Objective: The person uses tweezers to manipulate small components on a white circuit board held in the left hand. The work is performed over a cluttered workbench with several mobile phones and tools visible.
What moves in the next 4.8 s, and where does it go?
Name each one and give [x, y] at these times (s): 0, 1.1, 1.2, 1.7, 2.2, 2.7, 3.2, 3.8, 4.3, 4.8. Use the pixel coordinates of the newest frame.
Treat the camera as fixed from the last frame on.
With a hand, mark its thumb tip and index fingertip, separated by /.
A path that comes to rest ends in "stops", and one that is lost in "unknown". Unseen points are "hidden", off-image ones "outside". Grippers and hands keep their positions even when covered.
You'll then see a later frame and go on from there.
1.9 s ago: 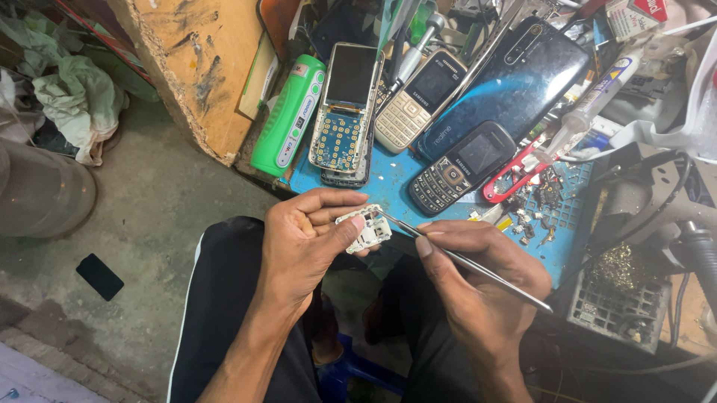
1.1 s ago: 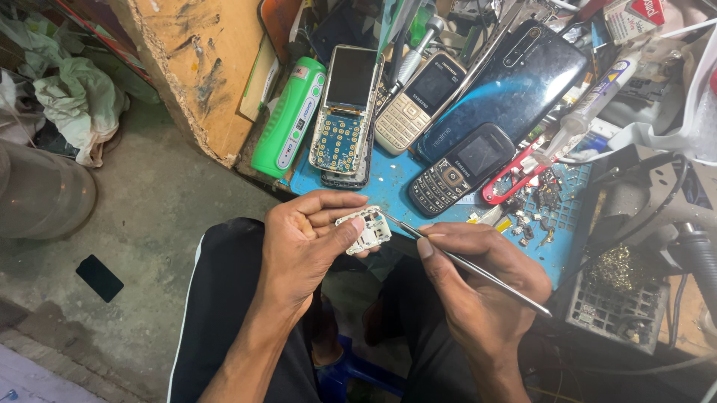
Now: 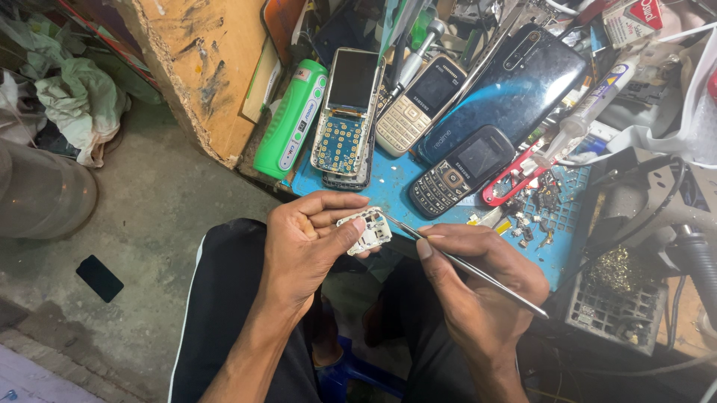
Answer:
metal tweezers: [465, 265] [479, 259] [478, 259] [472, 262] [457, 269] [451, 271] stops
left hand: [364, 222]/[364, 200] [358, 218]/[366, 201] [355, 216]/[366, 200] [338, 219]/[357, 197] [347, 220]/[356, 197] [349, 220]/[355, 192] [351, 219]/[356, 190] stops
right hand: [428, 243]/[436, 239] [446, 240]/[457, 238] [445, 240]/[457, 236] [438, 242]/[447, 240] [419, 253]/[431, 247] [414, 255]/[426, 250] stops

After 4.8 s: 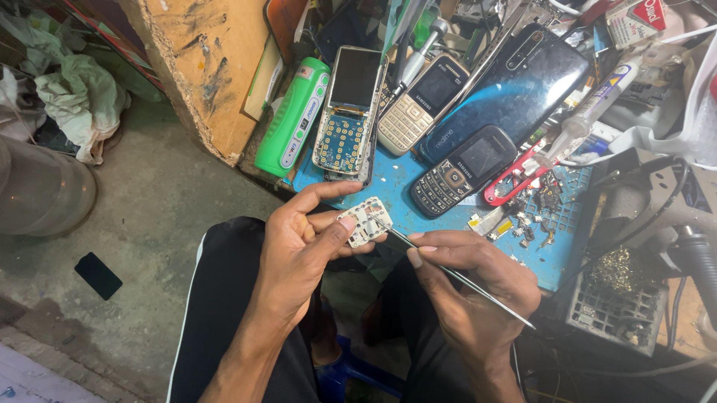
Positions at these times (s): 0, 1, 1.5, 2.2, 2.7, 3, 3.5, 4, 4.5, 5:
metal tweezers: [450, 272] [451, 275] [439, 282] stops
left hand: [354, 217]/[359, 186] [356, 223]/[369, 188] [359, 226]/[370, 187] [360, 223]/[373, 189] stops
right hand: [414, 253]/[428, 252] [412, 254]/[426, 252] [398, 257]/[415, 259] stops

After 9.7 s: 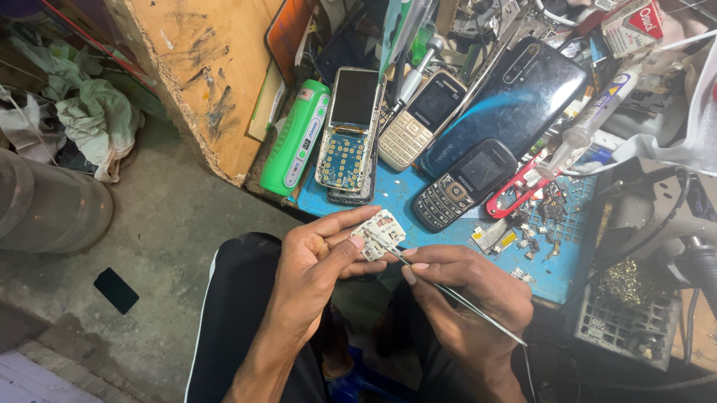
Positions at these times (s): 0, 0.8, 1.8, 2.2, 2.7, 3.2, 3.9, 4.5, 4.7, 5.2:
small white circuit board: [378, 235] [379, 236] [372, 235] [342, 232] [306, 230] [319, 230] stops
metal tweezers: [445, 288] [446, 288] [486, 281] [474, 280] [460, 276] [422, 275] [413, 279] [412, 276] [415, 277] [417, 273]
left hand: [364, 237]/[378, 209] [363, 237]/[379, 212] [342, 229]/[363, 213] [312, 223]/[337, 212] [278, 219]/[301, 208] [291, 219]/[314, 210] [293, 218]/[315, 208] [299, 217]/[317, 206] stops
right hand: [407, 271]/[421, 267] [410, 272]/[424, 269] [452, 254]/[465, 251] [437, 251]/[449, 248] [425, 245]/[436, 245] [387, 254]/[400, 253] [377, 258]/[391, 256] [380, 256]/[394, 252] [382, 256]/[395, 251] [386, 253]/[399, 249]

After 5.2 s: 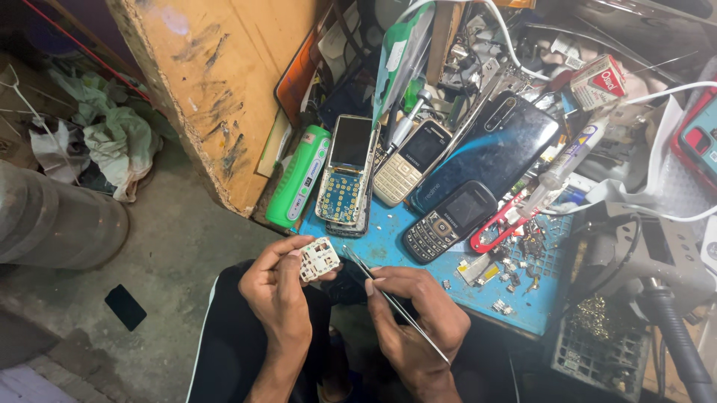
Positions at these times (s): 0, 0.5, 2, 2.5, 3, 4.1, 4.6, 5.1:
small white circuit board: [317, 259] [317, 259] [312, 258] [320, 257] [323, 258] [334, 256] [340, 255] [342, 254]
metal tweezers: [398, 306] [393, 306] [430, 320] [422, 315] [419, 318] [434, 318] [427, 316] [444, 314]
left hand: [296, 251]/[310, 238] [294, 251]/[311, 240] [291, 253]/[307, 236] [298, 251]/[315, 238] [301, 251]/[318, 238] [318, 259]/[334, 235] [327, 264]/[339, 231] [334, 272]/[338, 231]
right hand: [371, 286]/[382, 283] [366, 290]/[376, 287] [397, 294]/[407, 294] [390, 292]/[401, 292] [388, 295]/[398, 294] [409, 304]/[418, 302] [400, 309]/[413, 308] [418, 302]/[430, 300]

